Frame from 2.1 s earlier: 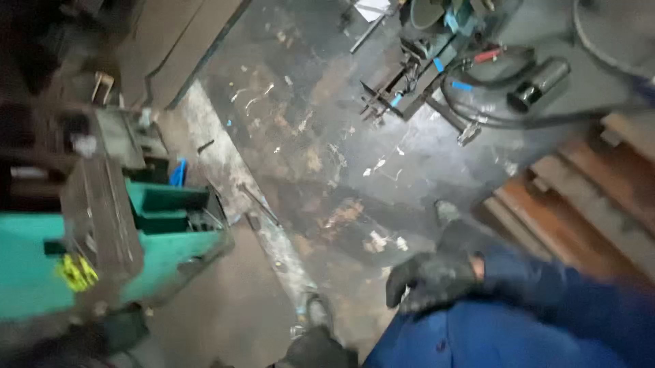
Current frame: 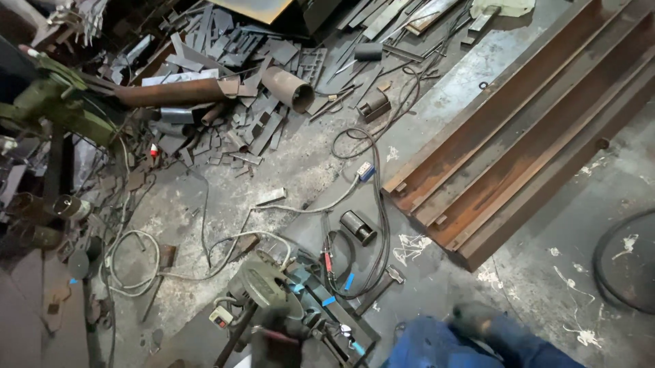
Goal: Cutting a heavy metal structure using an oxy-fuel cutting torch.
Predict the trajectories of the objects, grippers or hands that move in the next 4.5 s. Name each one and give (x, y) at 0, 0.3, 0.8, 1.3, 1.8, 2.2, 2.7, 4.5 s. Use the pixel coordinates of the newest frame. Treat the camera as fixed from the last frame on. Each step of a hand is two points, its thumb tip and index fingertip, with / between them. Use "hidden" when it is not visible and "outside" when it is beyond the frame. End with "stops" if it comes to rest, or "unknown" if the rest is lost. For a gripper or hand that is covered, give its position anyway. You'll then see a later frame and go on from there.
red-handled cutting torch: (327, 258) (327, 258) (327, 258) (327, 258) (327, 258) (351, 262) (362, 247) hidden
red and green twin gas hoses: (384, 230) (384, 230) (384, 230) (384, 230) (384, 230) (396, 253) (403, 260) (467, 241)
right hand: (450, 328)/(444, 323) outside outside (474, 320)/(468, 310) (440, 298)/(438, 284) (447, 309)/(444, 291) (451, 312)/(454, 290) unknown

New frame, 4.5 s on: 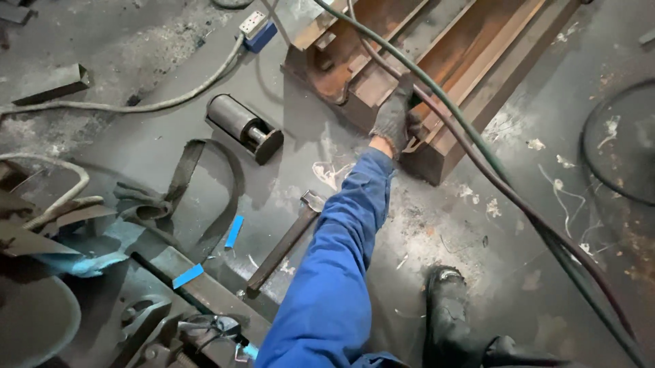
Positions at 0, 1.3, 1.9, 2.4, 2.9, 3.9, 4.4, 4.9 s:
red-handled cutting torch: hidden hidden hidden (529, 193) (477, 209) (497, 162) (484, 147) (452, 165)
red and green twin gas hoses: (450, 118) (256, 247) (192, 231) (278, 228) (284, 211) (275, 199) (272, 189) (262, 180)
left hand: (404, 81)/(415, 97) (218, 220)/(227, 224) (165, 204)/(169, 204) (276, 193)/(263, 191) (496, 136)/(486, 142) (513, 227)/(516, 206) (523, 237)/(511, 226) (391, 102)/(385, 78)

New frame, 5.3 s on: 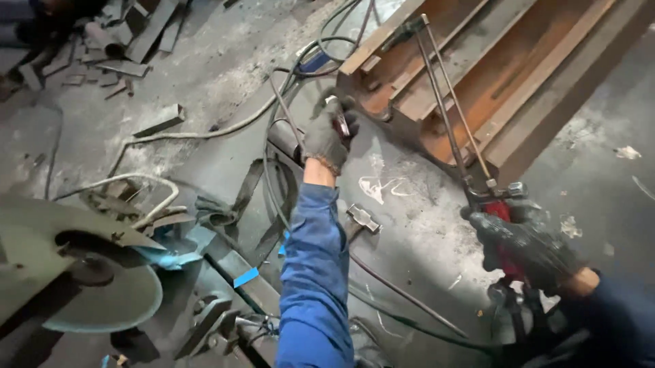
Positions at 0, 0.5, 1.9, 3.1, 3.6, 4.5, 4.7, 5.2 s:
red-handled cutting torch: (494, 210) (488, 220) (498, 235) (571, 162) (548, 190) (512, 233) (517, 227) (491, 176)
red and green twin gas hoses: (358, 276) (362, 276) (312, 211) (333, 207) (324, 215) (317, 219) (319, 218) (325, 213)
small lighter: (338, 116) (337, 111) (379, 112) hidden (434, 126) hidden hidden hidden
left hand: (335, 104)/(334, 91) (341, 113)/(341, 105) (388, 107)/(381, 118) (568, 260)/(551, 243) (441, 116)/(442, 117) (405, 100)/(401, 111) (411, 112)/(405, 125) (474, 180)/(465, 177)
right hand: (478, 219)/(469, 219) (468, 231)/(464, 233) (477, 243)/(479, 247) (545, 168)/(549, 186) (515, 203)/(530, 223) (485, 244)/(499, 260) (492, 237)/(493, 242) (476, 190)/(482, 200)

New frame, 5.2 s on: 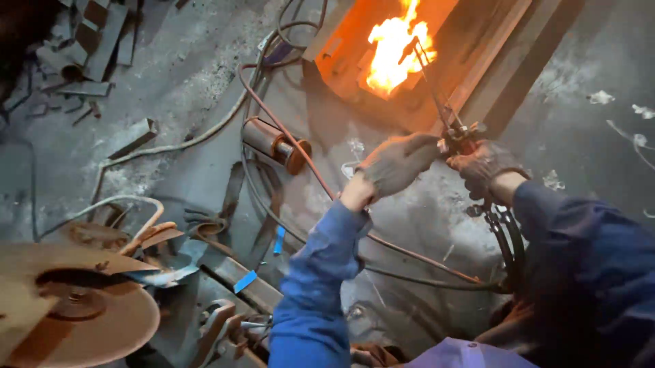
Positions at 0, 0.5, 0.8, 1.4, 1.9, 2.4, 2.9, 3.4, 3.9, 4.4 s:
red-handled cutting torch: (463, 145) (466, 128) (473, 123) (476, 122) (476, 126) (465, 129) (460, 135) (461, 139) (452, 135) (470, 131)
red and green twin gas hoses: (307, 204) (328, 210) (349, 207) (394, 187) (385, 198) (334, 189) (309, 194) (306, 190) (300, 180) (297, 176)
left hand: (439, 153)/(433, 151) (323, 282)/(337, 269) (349, 271)/(360, 263) (418, 234)/(418, 233) (454, 225)/(446, 227) (497, 182)/(472, 189) (475, 194)/(466, 193) (469, 198)/(461, 197) (472, 198)/(459, 195) (477, 197)/(463, 198)
right hand: (450, 161)/(457, 169) (450, 141)/(460, 148) (460, 138)/(465, 143) (481, 132)/(480, 131) (465, 139)/(472, 146) (447, 147)/(463, 157) (450, 157)/(462, 155) (455, 166)/(472, 168) (441, 153)/(462, 157) (455, 147)/(477, 154)

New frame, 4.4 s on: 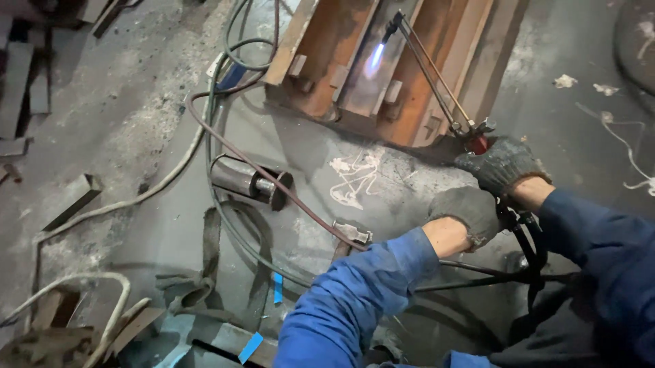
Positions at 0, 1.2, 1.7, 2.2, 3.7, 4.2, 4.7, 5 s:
red-handled cutting torch: (477, 144) (509, 205) (504, 194) (476, 186) (456, 183) (452, 163) (446, 165) (446, 166)
red and green twin gas hoses: (292, 220) (299, 221) (312, 223) (308, 217) (319, 213) (332, 206) stops
left hand: (505, 216)/(485, 217) (543, 206)/(522, 165) (535, 173)/(515, 163) (495, 157)/(480, 159) (466, 164)/(453, 140) (436, 170)/(433, 169) (438, 170)/(440, 164) (436, 171)/(441, 167)
right hand: (461, 162)/(482, 164) (494, 225)/(502, 241) (503, 245)/(499, 223) (472, 234)/(469, 243) (445, 234)/(447, 245) (452, 230)/(457, 245) stops

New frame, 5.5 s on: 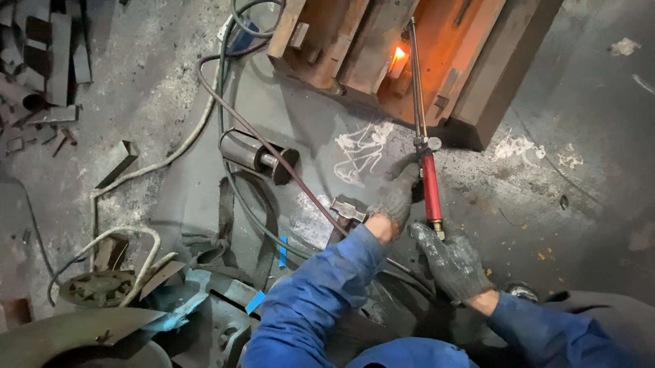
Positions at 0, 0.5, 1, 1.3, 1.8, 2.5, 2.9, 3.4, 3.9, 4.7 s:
left hand: (415, 165)/(420, 156) (414, 190)/(409, 186) (440, 167)/(426, 134) (439, 159)/(433, 133) (424, 161)/(414, 142) (424, 232)/(422, 221) (421, 229)/(420, 221) (424, 166)/(434, 163) (420, 169)/(433, 160) (450, 154)/(441, 122)
right hand: (415, 230)/(419, 239) (420, 229)/(417, 240) (422, 227)/(418, 237) (424, 227)/(419, 247) (426, 226)/(419, 237) (433, 224)/(427, 240) stops

